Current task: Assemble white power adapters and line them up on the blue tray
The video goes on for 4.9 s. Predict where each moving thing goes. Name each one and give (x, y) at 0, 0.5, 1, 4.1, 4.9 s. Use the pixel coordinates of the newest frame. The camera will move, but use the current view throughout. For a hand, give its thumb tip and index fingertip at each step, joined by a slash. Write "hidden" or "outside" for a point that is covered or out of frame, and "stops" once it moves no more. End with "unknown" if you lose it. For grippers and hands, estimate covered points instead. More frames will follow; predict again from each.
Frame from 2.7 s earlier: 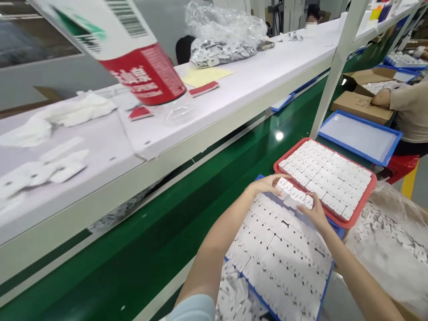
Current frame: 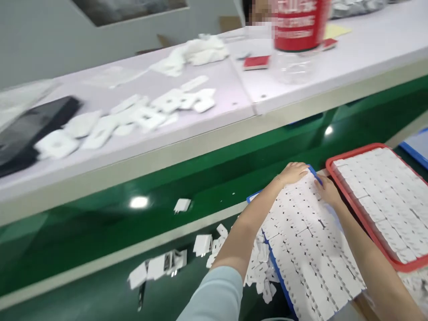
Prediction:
white power adapter: (182, 205) (176, 208) (149, 288) hidden (183, 314)
left hand: (306, 173)/(307, 169) (209, 192)/(206, 186) (177, 284)/(180, 257) unknown
right hand: (314, 180)/(314, 177) (311, 174)/(314, 169) (256, 286)/(258, 276) unknown

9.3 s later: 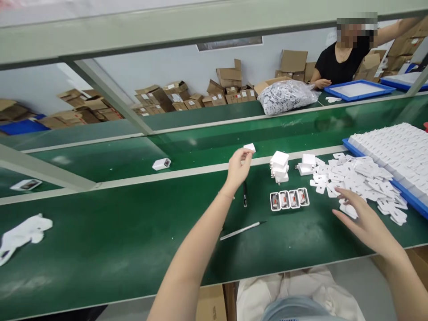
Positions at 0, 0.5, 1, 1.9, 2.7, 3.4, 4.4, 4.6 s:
white power adapter: (249, 148) (262, 145) (267, 148) (260, 203) (263, 203) stops
white adapter cover plate: hidden hidden hidden hidden (340, 191) (268, 200) stops
left hand: (254, 155)/(257, 154) (262, 152)/(260, 146) (267, 149)/(263, 146) (274, 215)/(268, 188) (267, 199)/(270, 189) (269, 209)/(269, 188) (271, 201)/(265, 193) (271, 201)/(261, 192)
right hand: (334, 213)/(332, 190) (362, 229)/(355, 220) (380, 228)/(371, 221) (339, 193)/(339, 189) (339, 199)/(341, 200) (262, 198)/(265, 198) (268, 197)/(262, 194) (257, 195)/(257, 190)

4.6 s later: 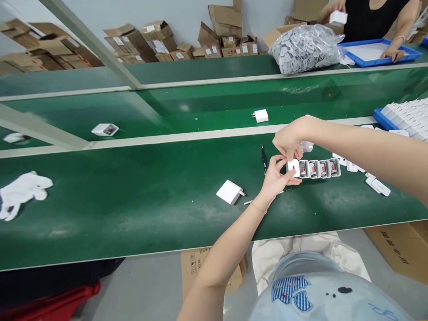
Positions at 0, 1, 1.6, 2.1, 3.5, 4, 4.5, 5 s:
white power adapter: (261, 116) (261, 116) (261, 116) (290, 109) (278, 143) stops
white adapter cover plate: hidden hidden (364, 163) (407, 206) (308, 175) (307, 169) stops
left hand: (301, 169)/(286, 160) (304, 174)/(291, 161) (292, 111)/(290, 109) (289, 114)/(287, 107) (308, 176)/(294, 157) (308, 176)/(294, 158) stops
right hand: (284, 162)/(286, 156) (307, 153)/(305, 158) (359, 175)/(349, 160) (413, 205)/(397, 199) (306, 174)/(303, 173) (305, 163)/(304, 166) (303, 162)/(302, 166) (305, 167)/(306, 167)

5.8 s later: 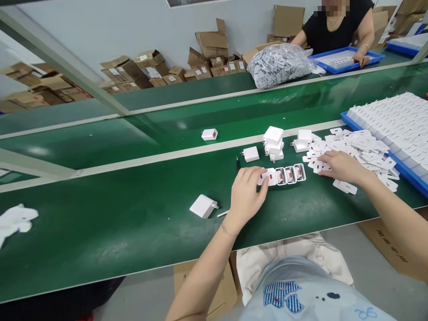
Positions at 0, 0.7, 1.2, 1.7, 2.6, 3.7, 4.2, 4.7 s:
white power adapter: (272, 177) (270, 178) (271, 202) (278, 216) (230, 186) (250, 174) stops
white power adapter: (281, 176) (281, 176) (281, 176) (281, 176) (281, 176) (281, 176) (281, 174) (278, 245)
white power adapter: (209, 135) (209, 135) (209, 135) (209, 135) (209, 135) (269, 127) stops
white adapter cover plate: (272, 177) (270, 178) (268, 208) (251, 200) (227, 189) (250, 173) stops
white adapter cover plate: (324, 166) (327, 164) (312, 226) (309, 229) hidden hidden hidden (321, 246)
left hand: (267, 179)/(268, 174) (275, 184)/(273, 170) (285, 209)/(268, 191) (279, 241)/(273, 195) (240, 186)/(231, 162) (250, 193)/(253, 187) (292, 218)/(296, 215) (293, 244)/(277, 219)
right hand: (320, 172)/(318, 163) (332, 160)/(326, 163) (296, 199)/(296, 212) (277, 237)/(273, 199) (295, 138)/(288, 125) (270, 133)/(263, 119) (282, 185)/(281, 171) (312, 211)/(300, 218)

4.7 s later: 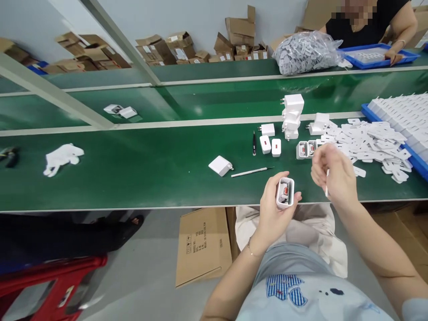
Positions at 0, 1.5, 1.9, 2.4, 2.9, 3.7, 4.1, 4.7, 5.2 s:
white power adapter: (286, 193) (293, 191) (293, 192) (290, 185) (293, 181) (298, 179) (287, 176) hidden hidden
white adapter cover plate: (328, 183) (298, 187) (296, 190) (290, 185) hidden hidden (286, 177) hidden hidden
white adapter cover plate: hidden hidden hidden hidden hidden (349, 164) (349, 164) (355, 168) (359, 165)
left hand: (299, 193)/(287, 174) (304, 196)/(297, 169) (307, 196)/(298, 169) (299, 193)/(295, 168) (303, 197)/(294, 153) (305, 190)/(294, 178) (290, 181)/(283, 167) (308, 158)/(310, 137) (316, 161)/(314, 139)
right hand: (326, 147)/(311, 166) (296, 178)/(294, 185) (292, 182)/(292, 191) (290, 185)/(286, 181) (299, 189)/(288, 169) (302, 179)/(289, 163) (287, 166)/(284, 172) (356, 171)/(356, 168) (364, 167)/(358, 164)

